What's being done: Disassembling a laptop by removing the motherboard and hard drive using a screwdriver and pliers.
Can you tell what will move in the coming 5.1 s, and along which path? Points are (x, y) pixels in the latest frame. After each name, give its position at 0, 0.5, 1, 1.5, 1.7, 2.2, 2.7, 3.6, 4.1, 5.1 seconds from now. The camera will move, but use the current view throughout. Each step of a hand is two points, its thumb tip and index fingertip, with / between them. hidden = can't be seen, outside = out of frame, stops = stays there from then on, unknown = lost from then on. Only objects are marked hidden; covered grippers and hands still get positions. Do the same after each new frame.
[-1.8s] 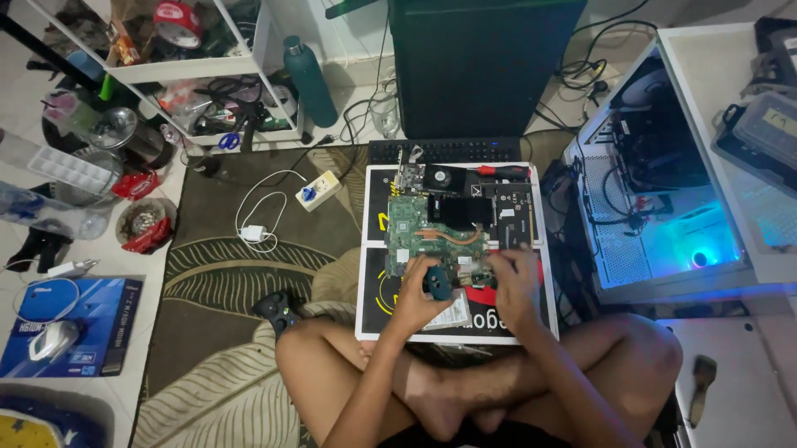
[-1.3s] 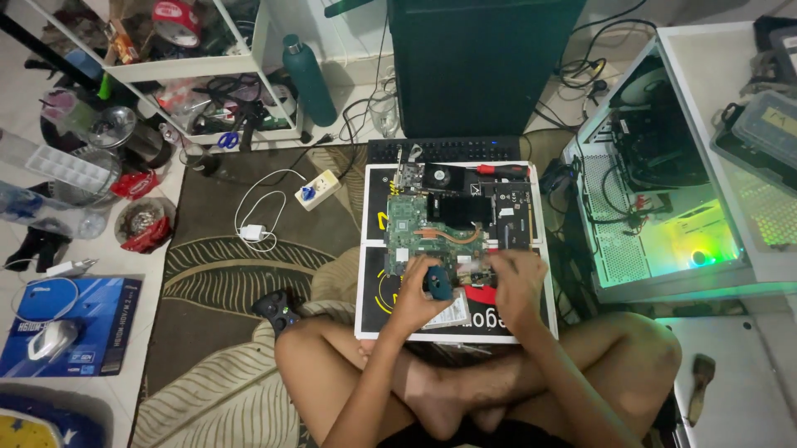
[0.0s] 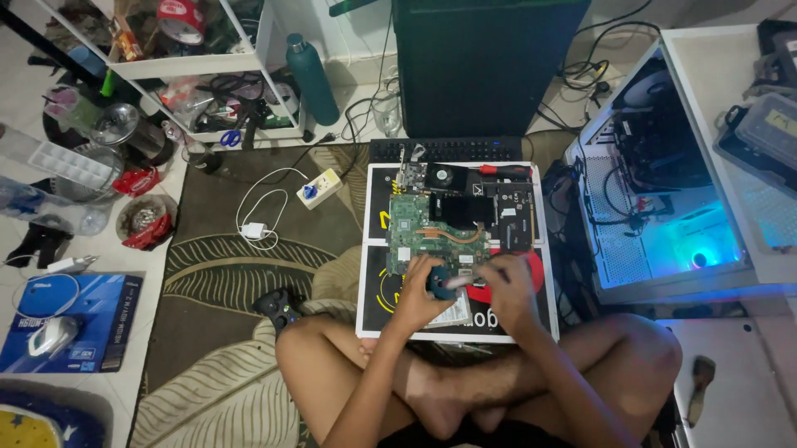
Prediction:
toothbrush: (473, 277) (475, 271) (474, 270) (482, 260) (485, 260) (484, 266) (478, 273) (481, 272) (480, 267) (483, 263)

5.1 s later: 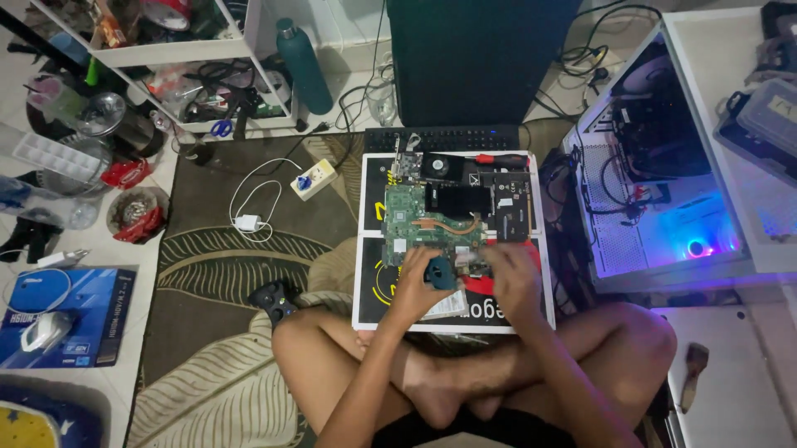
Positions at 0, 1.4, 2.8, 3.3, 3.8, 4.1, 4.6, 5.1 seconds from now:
toothbrush: (481, 255) (470, 273) (482, 250) (482, 256) stops
right hand: (492, 259)/(482, 253) (476, 267)/(468, 266) (496, 252)/(486, 249) (490, 258)/(480, 254) (489, 257)/(478, 254) (493, 252)/(485, 248) (493, 256)/(481, 253) (492, 257)/(482, 255)

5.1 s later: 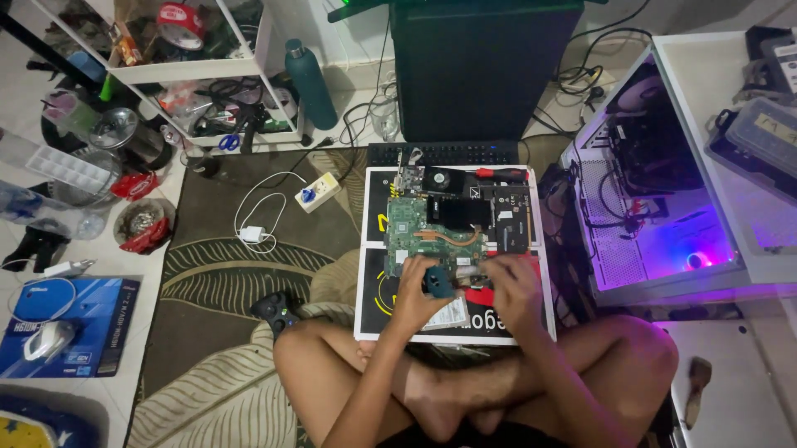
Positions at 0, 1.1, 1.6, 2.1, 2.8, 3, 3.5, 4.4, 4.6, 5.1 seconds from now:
small teal circuit board: (437, 283) (442, 288) (437, 294) (437, 294) (438, 296) (437, 298) (441, 301) (446, 311) stops
toothbrush: (479, 270) (483, 285) (459, 327) (467, 312) (467, 303) (459, 311) (487, 305) (471, 308) (466, 316) (477, 307)
left hand: (455, 295)/(441, 267) (438, 290)/(427, 301) (410, 282)/(441, 267) (407, 279)/(438, 261) (409, 275)/(443, 259) (405, 276)/(443, 264) (394, 278)/(452, 270) (393, 280)/(453, 264) (407, 280)/(456, 268) (436, 287)/(456, 267)
right hand: (491, 269)/(481, 268) (497, 298)/(491, 279) (475, 355)/(471, 331) (478, 348)/(479, 322) (477, 331)/(483, 335) (468, 335)/(475, 341) (511, 335)/(502, 316) (489, 327)/(498, 330) (484, 337)/(483, 328) (498, 336)/(498, 326)

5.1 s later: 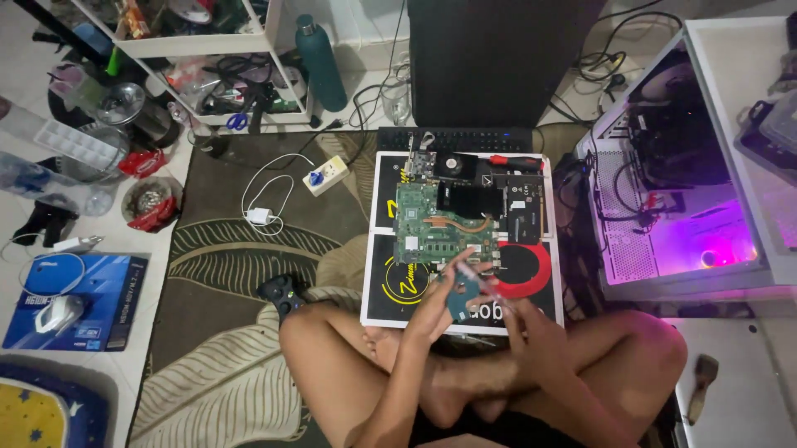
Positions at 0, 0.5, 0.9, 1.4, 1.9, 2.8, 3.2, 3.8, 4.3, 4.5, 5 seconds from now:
small teal circuit board: (462, 292) (465, 288) (465, 297) (468, 293) (471, 301) (471, 307) (389, 277) (390, 277) (392, 272) (394, 271) (395, 267)
toothbrush: (488, 289) (507, 274) (514, 270) (508, 292) (509, 295) (509, 272) (471, 280) (454, 293) (462, 229) (467, 228) (476, 275)
silver hard drive with white label: (457, 281) (457, 281) (457, 281) (457, 281) (457, 281) (457, 281) (454, 287) (457, 296) (465, 238) (466, 235) (469, 231)
left hand: (450, 267)/(471, 247) (470, 284)/(477, 269) (484, 307)/(476, 303) (487, 307)/(482, 302) (486, 315)/(481, 312) (488, 322)/(482, 315) (391, 268)/(398, 266) (390, 265)/(397, 264) (389, 261)/(395, 263) (390, 257)/(397, 259) (391, 254)/(402, 256)
right hand: (508, 319)/(509, 308) (528, 292)/(524, 277) (522, 269)/(536, 278) (500, 287)/(527, 291) (504, 290)/(525, 291) (514, 264)/(533, 278) (457, 311)/(470, 273) (452, 319)/(465, 279) (466, 259)/(477, 223) (469, 254)/(479, 221) (485, 266)/(482, 255)

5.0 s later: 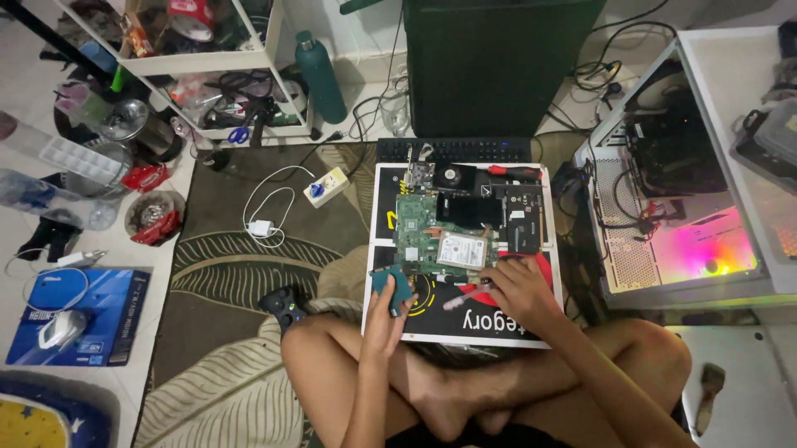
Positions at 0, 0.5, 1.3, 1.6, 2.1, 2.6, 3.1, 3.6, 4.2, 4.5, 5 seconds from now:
small teal circuit board: (392, 287) (397, 287) (444, 289) (440, 284) (440, 286) (443, 288) (443, 288) (436, 287) (435, 287) (438, 286) (441, 289)
toothbrush: (473, 294) (494, 260) (471, 295) (461, 298) (459, 302) (470, 283) (471, 280) (470, 287) (472, 283) (462, 308) (453, 301)
left hand: (388, 275)/(399, 277) (374, 273)/(400, 273) (416, 266)/(443, 263) (410, 261)/(436, 257) (416, 260)/(440, 256) (419, 262)/(446, 250) (418, 262)/(445, 250) (404, 263)/(435, 249) (403, 264)/(430, 256) (409, 260)/(436, 251) (403, 262)/(447, 253)
right hand: (482, 284)/(478, 274) (504, 261)/(507, 252) (478, 297)/(484, 289) (479, 298)/(472, 289) (481, 309)/(470, 300) (486, 294)/(485, 291) (490, 291)/(482, 281) (488, 296)/(481, 290) (493, 292)/(489, 292) (475, 310)/(474, 302) (473, 306)/(468, 298)

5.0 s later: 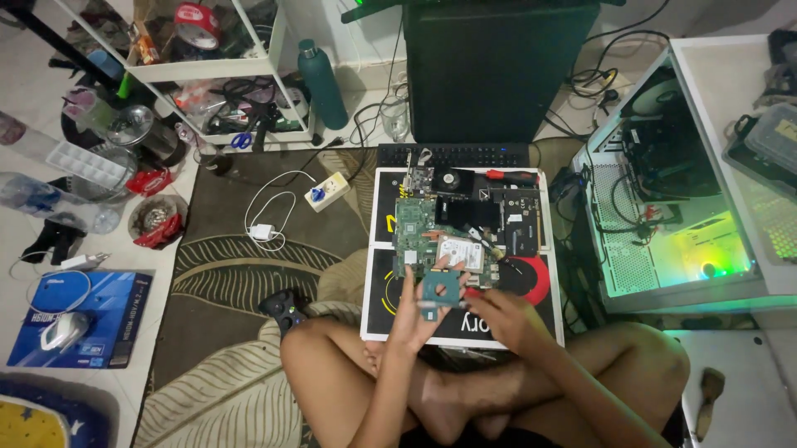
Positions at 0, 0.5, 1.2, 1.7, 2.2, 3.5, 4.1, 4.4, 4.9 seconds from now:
toothbrush: (451, 304) (454, 294) (453, 312) (454, 311) (454, 306) (463, 293) (471, 283) (457, 299) (457, 298)
left hand: (402, 264)/(445, 255) (403, 265)/(446, 257) (405, 264)/(435, 250) (404, 266)/(428, 256) (414, 265)/(437, 252) (412, 266)/(435, 253) (422, 267)/(445, 252) (422, 268)/(445, 255) (435, 278)/(450, 262)
right hand: (471, 308)/(466, 301) (470, 301)/(466, 294) (471, 315)/(468, 309) (473, 311)/(474, 308) (472, 308)/(472, 305) (478, 300)/(473, 297) (485, 294)/(481, 290) (473, 305)/(472, 299) (480, 302)/(483, 299)

